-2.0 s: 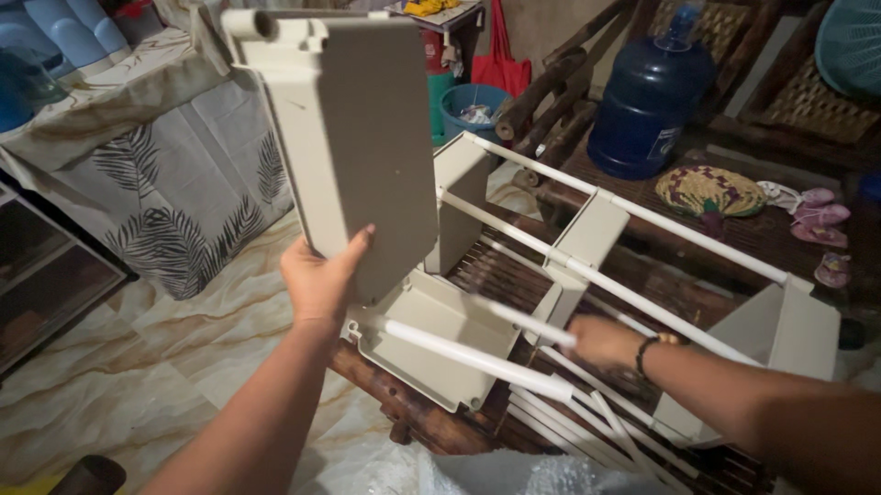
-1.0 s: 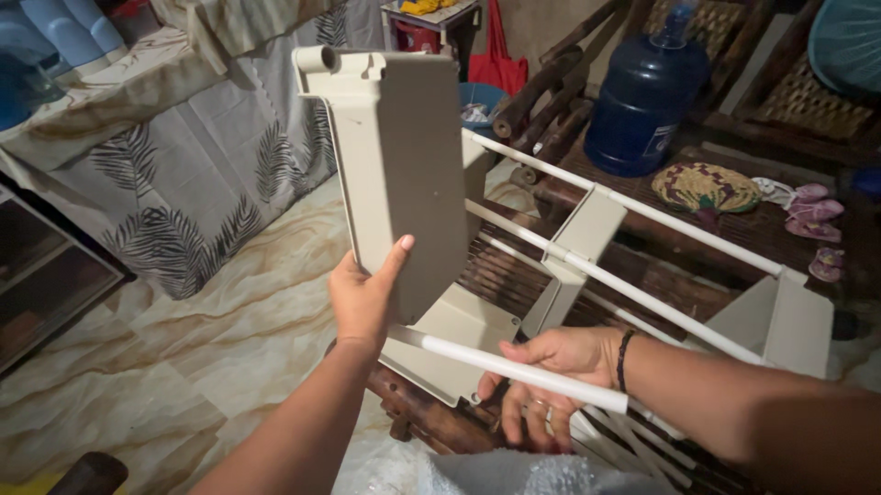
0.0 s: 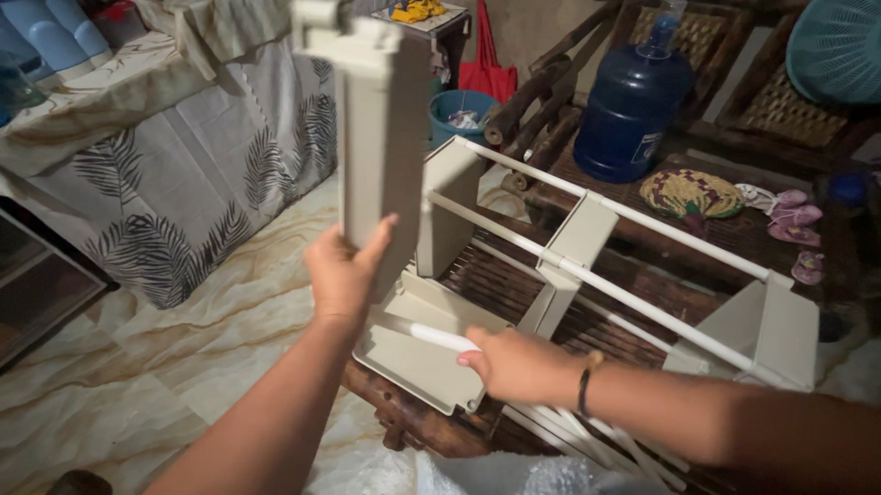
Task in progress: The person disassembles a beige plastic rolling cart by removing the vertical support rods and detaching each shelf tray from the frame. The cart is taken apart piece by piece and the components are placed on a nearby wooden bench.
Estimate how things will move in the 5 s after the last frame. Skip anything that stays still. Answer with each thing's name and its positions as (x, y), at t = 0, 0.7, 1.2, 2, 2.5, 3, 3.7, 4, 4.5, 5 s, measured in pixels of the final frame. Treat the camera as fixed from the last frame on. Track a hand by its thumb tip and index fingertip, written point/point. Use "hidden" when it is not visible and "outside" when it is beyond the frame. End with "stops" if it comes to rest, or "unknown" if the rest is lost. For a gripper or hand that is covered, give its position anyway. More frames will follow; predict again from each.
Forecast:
beige plastic shelf tray: (379, 158) (375, 167) (355, 233) (344, 236) (345, 227) (327, 262) (427, 320) (434, 340) (537, 333) (601, 309)
white support rod: (482, 351) (496, 365) (478, 366) (487, 365) (504, 362) (521, 362) (593, 378) hidden hidden hidden
left hand: (390, 224)/(382, 232) (395, 236)/(387, 242) (393, 262)/(379, 269) (378, 270)/(360, 305) (376, 250)/(379, 272) (364, 262)/(350, 294) (420, 381)/(387, 383) (386, 410)/(379, 405) (402, 409)/(403, 393) (484, 387)/(470, 385)
right hand: (465, 359)/(479, 357) (470, 373)/(472, 386) (479, 390)/(494, 371) (517, 384)/(525, 377) (517, 394)/(518, 396) (479, 388)/(493, 365) (600, 392)/(588, 374) (556, 330)/(556, 365) (540, 377)/(526, 378) (553, 373)/(544, 373)

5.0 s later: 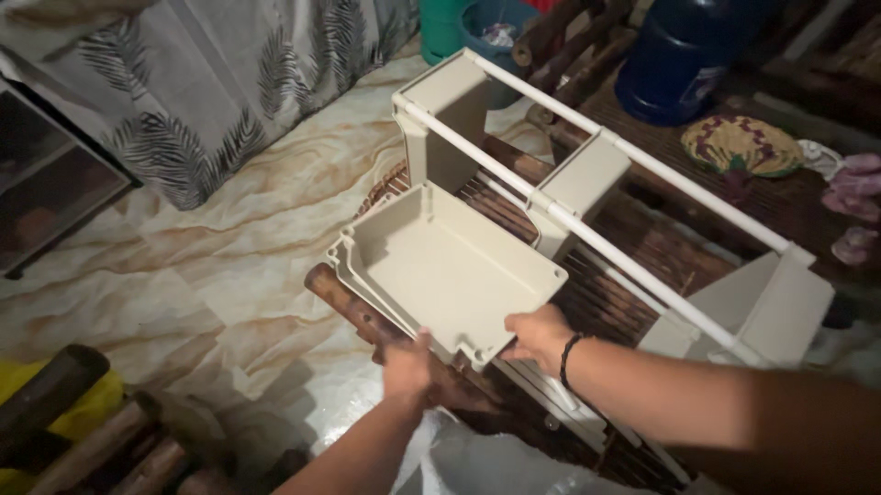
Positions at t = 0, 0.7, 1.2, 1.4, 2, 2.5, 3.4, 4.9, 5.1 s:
beige plastic shelf tray: (447, 272) (400, 228) (370, 226) (385, 241) (408, 255) (390, 223) stops
left hand: (428, 327)/(420, 323) (458, 333)/(452, 343) (446, 351)/(442, 360) (460, 377)/(451, 373) (450, 358)/(446, 362) (445, 256)/(447, 264) (462, 153)/(462, 160) (504, 208)/(512, 183) (495, 210)/(491, 191)
right hand: (503, 322)/(497, 321) (472, 312)/(472, 296) (473, 311)/(475, 318) (481, 313)/(484, 319) (511, 325)/(525, 327) (544, 292)/(545, 290) (625, 250)/(624, 256) (572, 217)/(575, 199) (508, 207)/(513, 177)

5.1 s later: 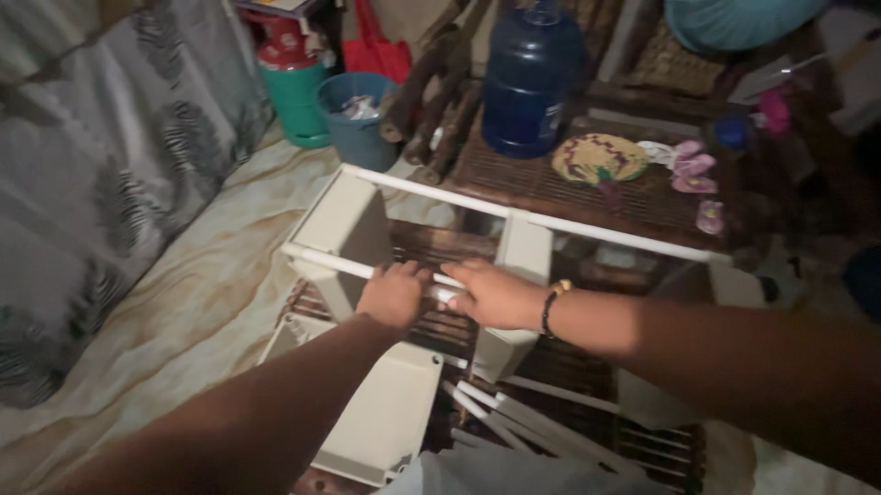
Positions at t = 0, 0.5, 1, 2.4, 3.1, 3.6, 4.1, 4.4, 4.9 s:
beige plastic shelf tray: (341, 237) (353, 246) (347, 241) (345, 247) (354, 253) stops
white support rod: (379, 275) (391, 287) (386, 282) (377, 282) (390, 275) (414, 290) (412, 290) (396, 279) (413, 292)
left hand: (438, 306)/(427, 285) (306, 262)/(305, 237) (312, 274)/(333, 239) (318, 284)/(321, 239) (326, 260)/(335, 246) (332, 302)/(333, 246) (337, 279)/(338, 236) (325, 242)/(336, 262) (331, 239)/(342, 252)
right hand: (451, 303)/(445, 268) (446, 314)/(437, 293) (453, 314)/(449, 310) (419, 301)/(444, 313) (397, 293)/(428, 302) (412, 294)/(452, 319) (402, 289)/(431, 308) (407, 298)/(431, 291) (439, 311)/(433, 311)

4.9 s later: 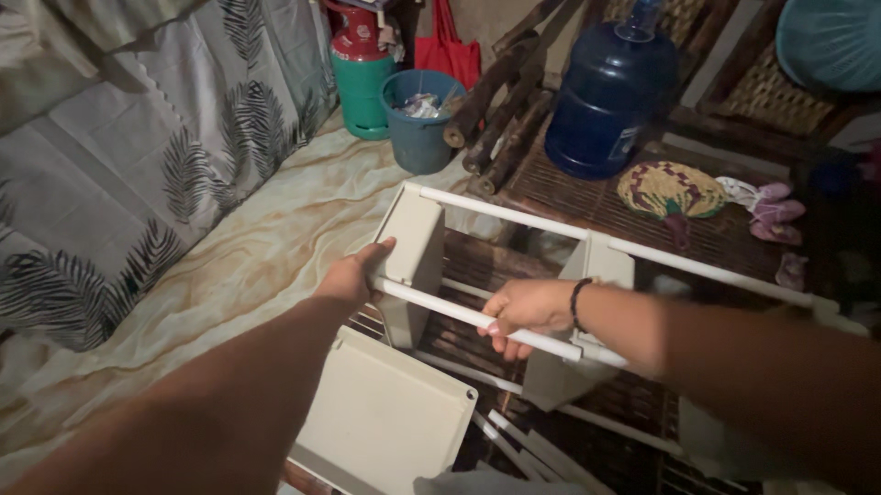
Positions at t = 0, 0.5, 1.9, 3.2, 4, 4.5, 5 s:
beige plastic shelf tray: (409, 261) (407, 260) (407, 262) (407, 284) (416, 297) (420, 309) (327, 271)
white support rod: (478, 319) (488, 341) hidden hidden hidden hidden hidden
white support rod: (502, 213) (502, 213) (502, 213) (476, 268) (508, 296) (527, 270) (464, 310)
white support rod: (465, 289) (465, 289) (465, 289) (482, 244) (458, 271) (464, 285) (482, 325)
white support rod: (468, 373) (468, 373) (468, 373) (478, 321) (461, 349) (479, 358) (419, 343)
left hand: (387, 245)/(394, 259) (377, 299)/(384, 231) (406, 198)/(388, 221) (380, 231)/(388, 250) (396, 227)/(398, 244) (376, 224)/(386, 245) (275, 226)/(293, 262)
right hand: (492, 337)/(483, 335) (523, 375)/(527, 373) (536, 275)/(535, 282) (467, 273)/(480, 271) (490, 291)/(494, 298) (498, 276)/(505, 262) (451, 287)/(451, 325)

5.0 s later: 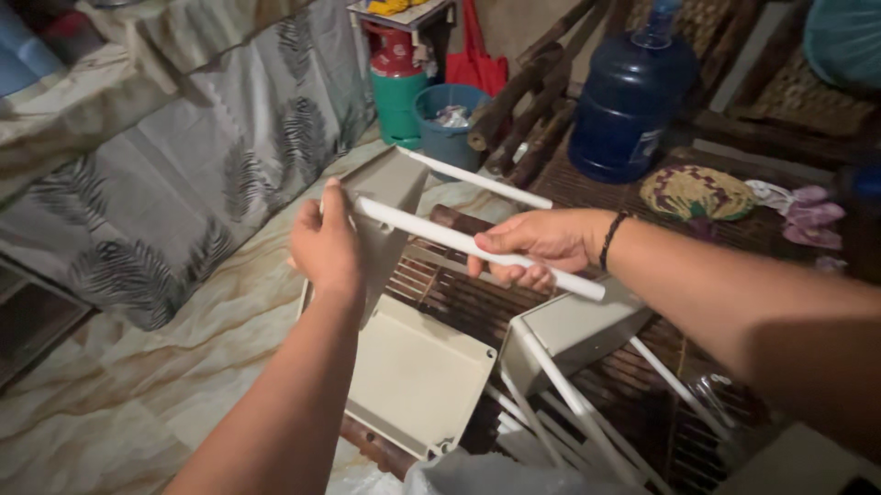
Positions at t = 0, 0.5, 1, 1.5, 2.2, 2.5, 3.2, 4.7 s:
beige plastic shelf tray: (372, 227) (317, 268) (323, 275) (325, 281) (336, 270) (304, 251) (313, 253) (317, 249)
white support rod: (482, 249) (545, 302) (540, 433) (539, 415) hidden hidden hidden hidden
white support rod: (478, 180) (405, 191) (426, 193) (437, 199) (455, 206) (471, 195) (453, 170) (523, 273)
white support rod: (443, 261) (419, 279) (439, 283) (448, 291) (453, 301) (429, 285) (453, 270) (523, 332)
left hand: (333, 186)/(345, 219) (242, 222)/(263, 243) (234, 241)/(249, 265) (226, 242)/(247, 261) (217, 239)/(238, 252) (162, 242)/(184, 242) (190, 259)/(196, 256) (143, 271)/(167, 270)
right hand: (473, 238)/(473, 273) (535, 315)/(521, 296) (546, 453)/(548, 454) (541, 442)/(537, 440) (508, 192)/(511, 171) (501, 207)/(492, 232) (493, 201)/(505, 199) (467, 200)/(457, 231)

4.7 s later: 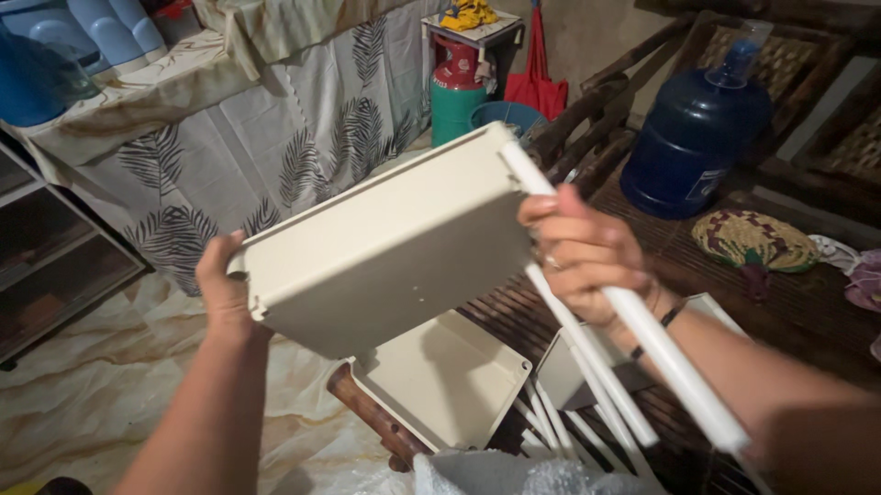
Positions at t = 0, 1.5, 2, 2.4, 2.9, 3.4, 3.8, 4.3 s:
beige plastic shelf tray: (388, 241) (331, 295) (348, 295) (371, 265) (383, 284) (393, 269) (389, 224) (388, 268)
white support rod: (622, 296) (567, 429) (567, 434) hidden hidden hidden hidden hidden
white support rod: (592, 355) (481, 334) (494, 346) (549, 339) (567, 352) (563, 325) (599, 288) (567, 336)
left hand: (234, 233)/(253, 236) (214, 267)/(224, 276) (236, 265)/(247, 270) (233, 243)/(252, 247) (256, 257)/(273, 256) (273, 232)/(289, 237) (253, 201)/(272, 204) (267, 209)/(280, 218)
right hand: (577, 217)/(560, 244) (572, 458)/(571, 452) (571, 440)/(567, 430) (548, 304)/(547, 320) (558, 363)/(568, 369) (575, 350)/(589, 339) (615, 277)/(572, 300) (587, 361)/(584, 341)

